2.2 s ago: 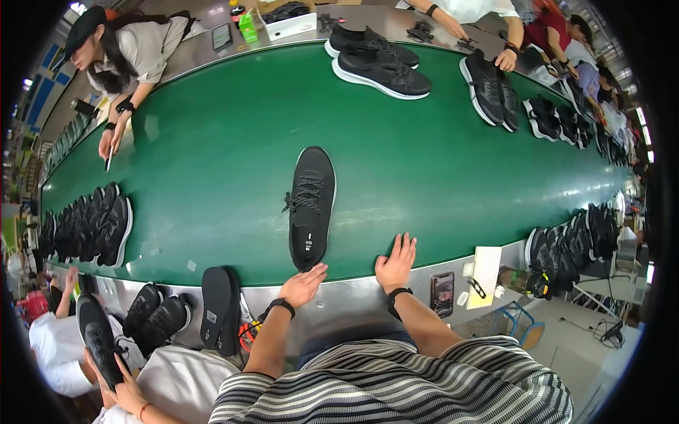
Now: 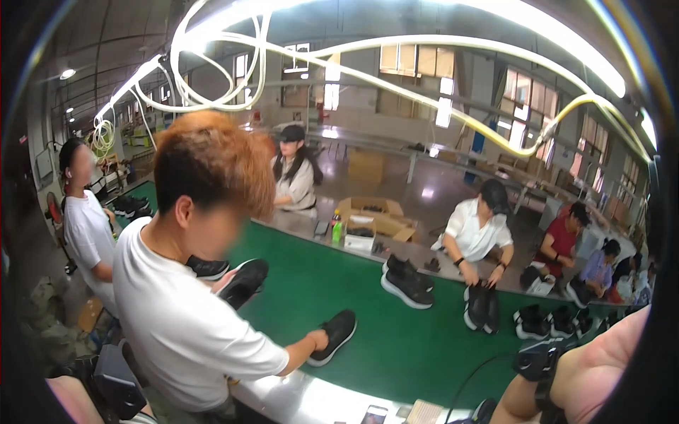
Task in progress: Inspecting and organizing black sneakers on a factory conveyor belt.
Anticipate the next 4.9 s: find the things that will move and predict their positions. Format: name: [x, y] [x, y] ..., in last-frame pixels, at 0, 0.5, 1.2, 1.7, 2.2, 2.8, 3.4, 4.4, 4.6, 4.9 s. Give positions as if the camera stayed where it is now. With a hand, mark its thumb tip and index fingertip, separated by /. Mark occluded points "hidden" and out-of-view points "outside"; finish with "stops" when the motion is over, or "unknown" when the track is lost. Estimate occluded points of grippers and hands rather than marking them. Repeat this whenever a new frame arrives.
black sneaker with white sole: [243, 283] [243, 283] [243, 283] [313, 380] [360, 390] outside outside outside hidden hidden
black sneaker with white sole: [333, 337] [333, 337] [333, 337] [347, 403] [416, 390] [480, 419] outside outside outside [576, 402]
left hand: [315, 373]/[319, 366] [359, 414]/[365, 409] outside/[337, 423] [225, 394]/[232, 397] [350, 371]/[347, 340] [456, 415]/[462, 398] [484, 420]/[486, 408] [515, 406]/[515, 403] [531, 400]/[527, 386] [532, 408]/[524, 399]

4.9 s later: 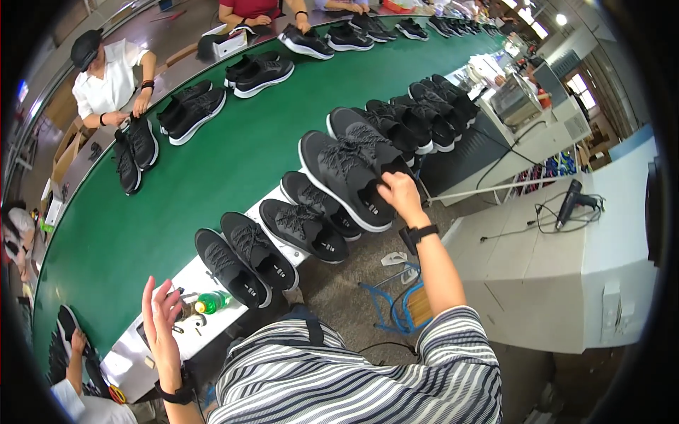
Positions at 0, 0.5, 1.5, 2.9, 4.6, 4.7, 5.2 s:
black sneaker with white sole: [370, 148] [367, 152] [364, 150] [371, 153] [376, 141] [375, 140] [371, 135]
left hand: [150, 303]/[148, 278] [179, 329]/[175, 313] [198, 334]/[198, 322] [220, 323]/[218, 312] stops
right hand: [382, 187]/[388, 184] [372, 181]/[379, 175] [379, 177]/[384, 177] [377, 182]/[387, 172] [378, 173]/[381, 163] [378, 173]/[380, 162] [385, 170]/[391, 160]

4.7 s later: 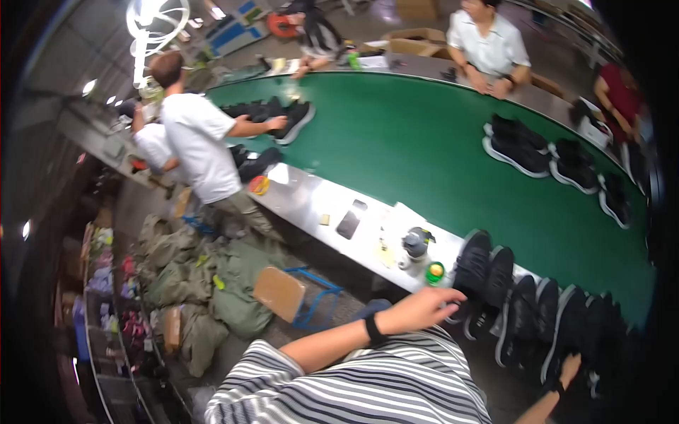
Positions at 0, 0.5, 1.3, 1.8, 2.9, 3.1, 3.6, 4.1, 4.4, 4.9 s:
black sneaker with white sole: [565, 332] [567, 329] [567, 329] [567, 330] [564, 326] [570, 319] [521, 287] [504, 264] [491, 260] [449, 232]
left hand: [453, 306]/[460, 296] [455, 308]/[462, 297] [455, 313]/[462, 302] [453, 314]/[461, 303] [451, 319]/[458, 307] [456, 316]/[462, 305] [500, 310]/[504, 272] [478, 309]/[477, 257] [463, 312]/[462, 248] [431, 262]/[424, 220]
right hand: [569, 350]/[577, 347] [571, 354]/[579, 353] [570, 355]/[578, 353] [569, 354]/[577, 352] [561, 343]/[563, 340] [562, 340]/[565, 341] [501, 308]/[518, 281] [476, 283]/[493, 239] [456, 288]/[472, 235] [431, 288]/[430, 256]

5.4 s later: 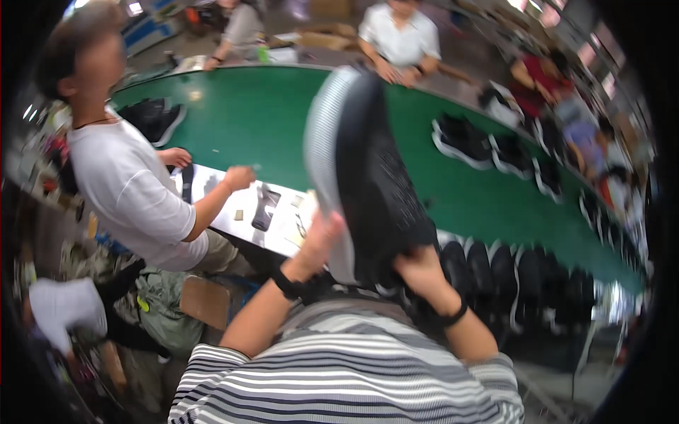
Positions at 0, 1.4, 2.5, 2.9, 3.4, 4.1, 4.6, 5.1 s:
black sneaker with white sole: [366, 178] [440, 229] [373, 231] [285, 229] [210, 215] [200, 164] [184, 159] [178, 171]
black sneaker with white sole: [527, 286] [529, 284] [407, 213] [351, 190] [252, 180] [228, 157] [209, 158] [202, 164]
left hand: [335, 215]/[348, 198] [406, 237]/[412, 230] [334, 241]/[353, 236] [227, 215]/[226, 183] [206, 253]/[207, 239] [221, 352]/[219, 353] [217, 333]/[216, 336] [216, 335]/[216, 337]
right hand: [390, 257]/[380, 238] [509, 306]/[520, 306] [388, 280]/[390, 267] [363, 276]/[365, 267] [265, 222]/[267, 213] [214, 170]/[219, 171] [191, 169]/[196, 166] [177, 186]/[180, 180]

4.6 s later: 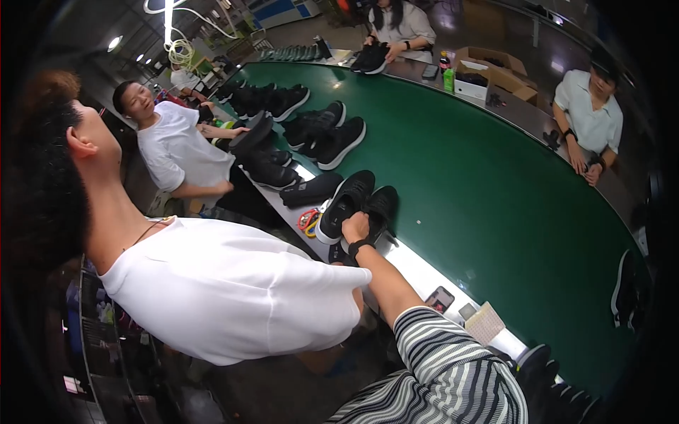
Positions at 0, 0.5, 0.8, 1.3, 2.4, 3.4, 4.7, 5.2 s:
black sneaker with white sole: [345, 206] [331, 213] [342, 195] stops
black sneaker with white sole: [377, 213] [363, 212] [370, 207] stops
black sneaker with white sole: [625, 289] [625, 289] [625, 289] [625, 289] [625, 289] [625, 289] [613, 335] [552, 404]
left hand: [317, 397]/[314, 395] [316, 397]/[313, 395] [317, 394]/[314, 391] [328, 371]/[327, 366] [354, 359]/[354, 353] [372, 369]/[368, 362] outside/[519, 419] [544, 390]/[545, 393]
right hand: [351, 219]/[357, 217] [325, 230]/[329, 220] [355, 227]/[353, 223] [418, 256]/[415, 251] [505, 409]/[510, 407] [541, 415]/[552, 409] [600, 357]/[606, 352] outside

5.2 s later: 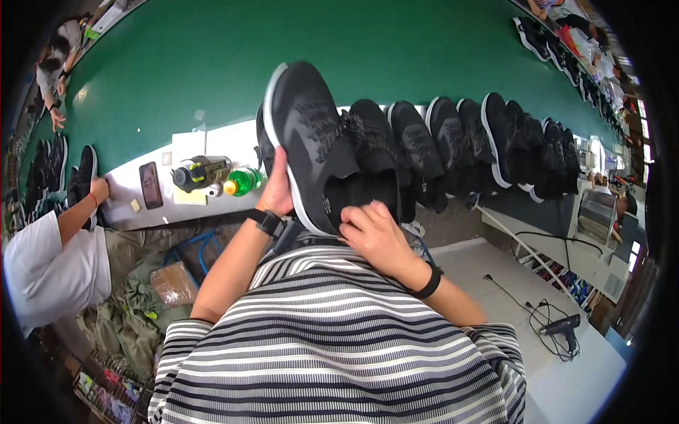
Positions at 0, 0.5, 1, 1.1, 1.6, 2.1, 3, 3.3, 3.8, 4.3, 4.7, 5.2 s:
black sneaker with white sole: [311, 146] [317, 147] [337, 135] [335, 134] [304, 126] [313, 124] [313, 142] [282, 136] [330, 99] outside stops
black sneaker with white sole: [373, 148] [373, 148] [373, 148] [373, 148] [373, 148] [373, 148] [375, 130] [363, 91] [404, 107] [483, 24] stops
left hand: [274, 142]/[313, 139] [277, 156]/[320, 147] [311, 179]/[327, 148] [311, 181]/[325, 150] [268, 145]/[306, 140] [275, 144]/[314, 140] [273, 137]/[323, 142] [278, 127]/[311, 123] [290, 107]/[321, 115] [269, 197]/[277, 191] [279, 222]/[280, 211] [233, 289]/[232, 283]
right hand: [344, 240]/[345, 229] [334, 220]/[319, 194] [324, 177]/[330, 159] [316, 167]/[320, 143] [312, 205]/[303, 192] [335, 209]/[333, 202] [352, 180]/[362, 172] [360, 190]/[368, 176] [392, 116]/[404, 119] outside [310, 153]/[306, 147] [274, 260]/[277, 243]

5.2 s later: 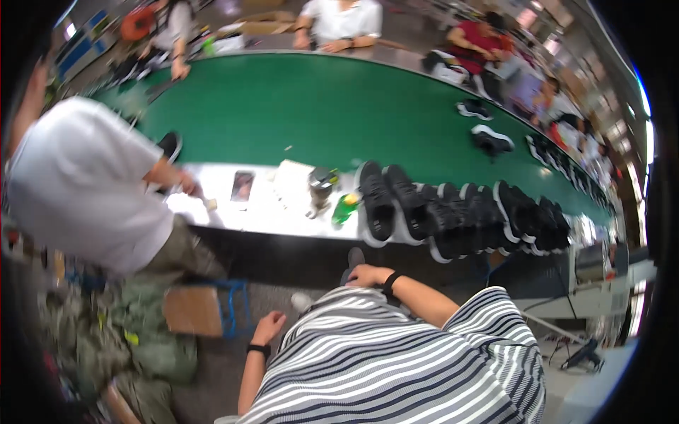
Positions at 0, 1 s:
left hand: [285, 317]/[281, 314] [252, 291]/[249, 289]
right hand: [345, 288]/[344, 278] [298, 255]/[306, 254]

